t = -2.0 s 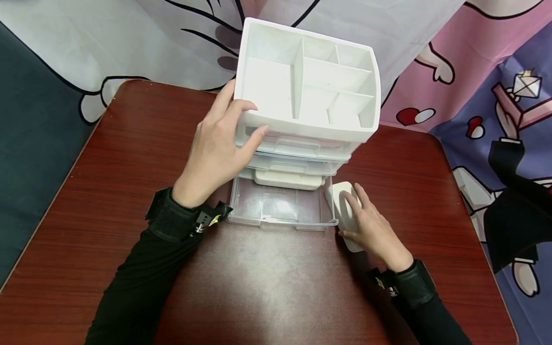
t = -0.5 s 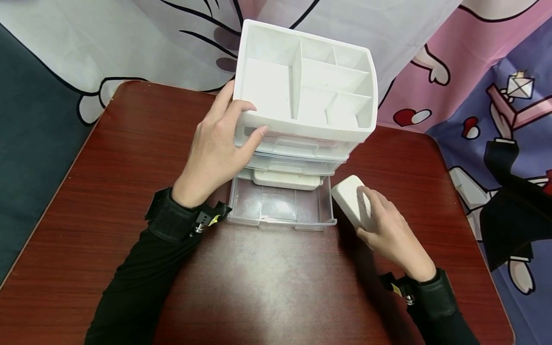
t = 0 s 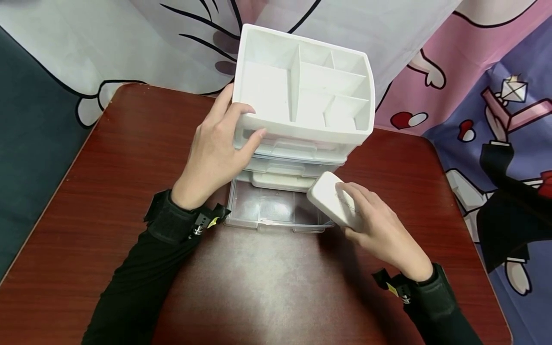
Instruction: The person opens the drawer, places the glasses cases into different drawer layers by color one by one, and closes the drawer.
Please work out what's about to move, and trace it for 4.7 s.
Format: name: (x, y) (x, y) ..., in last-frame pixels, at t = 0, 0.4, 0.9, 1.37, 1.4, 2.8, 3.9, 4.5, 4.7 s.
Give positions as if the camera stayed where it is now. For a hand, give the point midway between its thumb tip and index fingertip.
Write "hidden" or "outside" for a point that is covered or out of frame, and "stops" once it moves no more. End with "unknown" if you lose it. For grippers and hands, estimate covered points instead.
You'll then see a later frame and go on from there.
white glasses case: (337, 202) (323, 199) (316, 199) (311, 199) (310, 199) (286, 201) (286, 206) (282, 205) (281, 205)
right hand: (336, 208) (321, 206) (312, 204) (306, 204) (306, 204) (277, 203) (273, 207) stops

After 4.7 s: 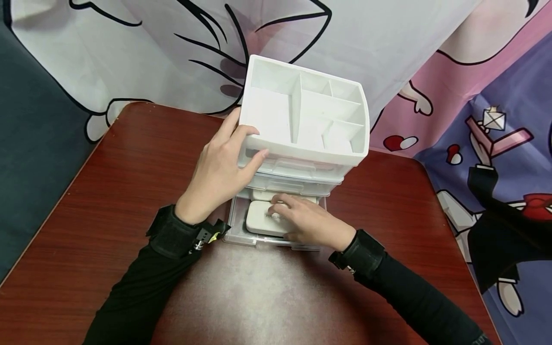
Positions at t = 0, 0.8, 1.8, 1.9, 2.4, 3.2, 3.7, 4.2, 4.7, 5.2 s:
clear plastic drawer: (277, 221) (277, 221) (277, 221) (277, 221) (277, 221) (277, 222) (278, 221) (278, 211) (277, 208) (279, 202)
right hand: (272, 225) (273, 223) (272, 232) (273, 235) (280, 241) (282, 239) (282, 237) (283, 229) (281, 221) (284, 212)

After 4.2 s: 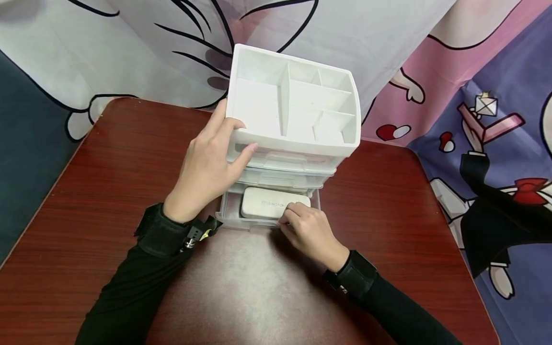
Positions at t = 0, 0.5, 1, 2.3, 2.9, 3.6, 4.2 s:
clear plastic drawer: (270, 206) (268, 203) (271, 197) (274, 188) stops
right hand: (276, 224) (273, 216) (276, 207) (278, 193) (276, 192) (276, 191) (280, 196)

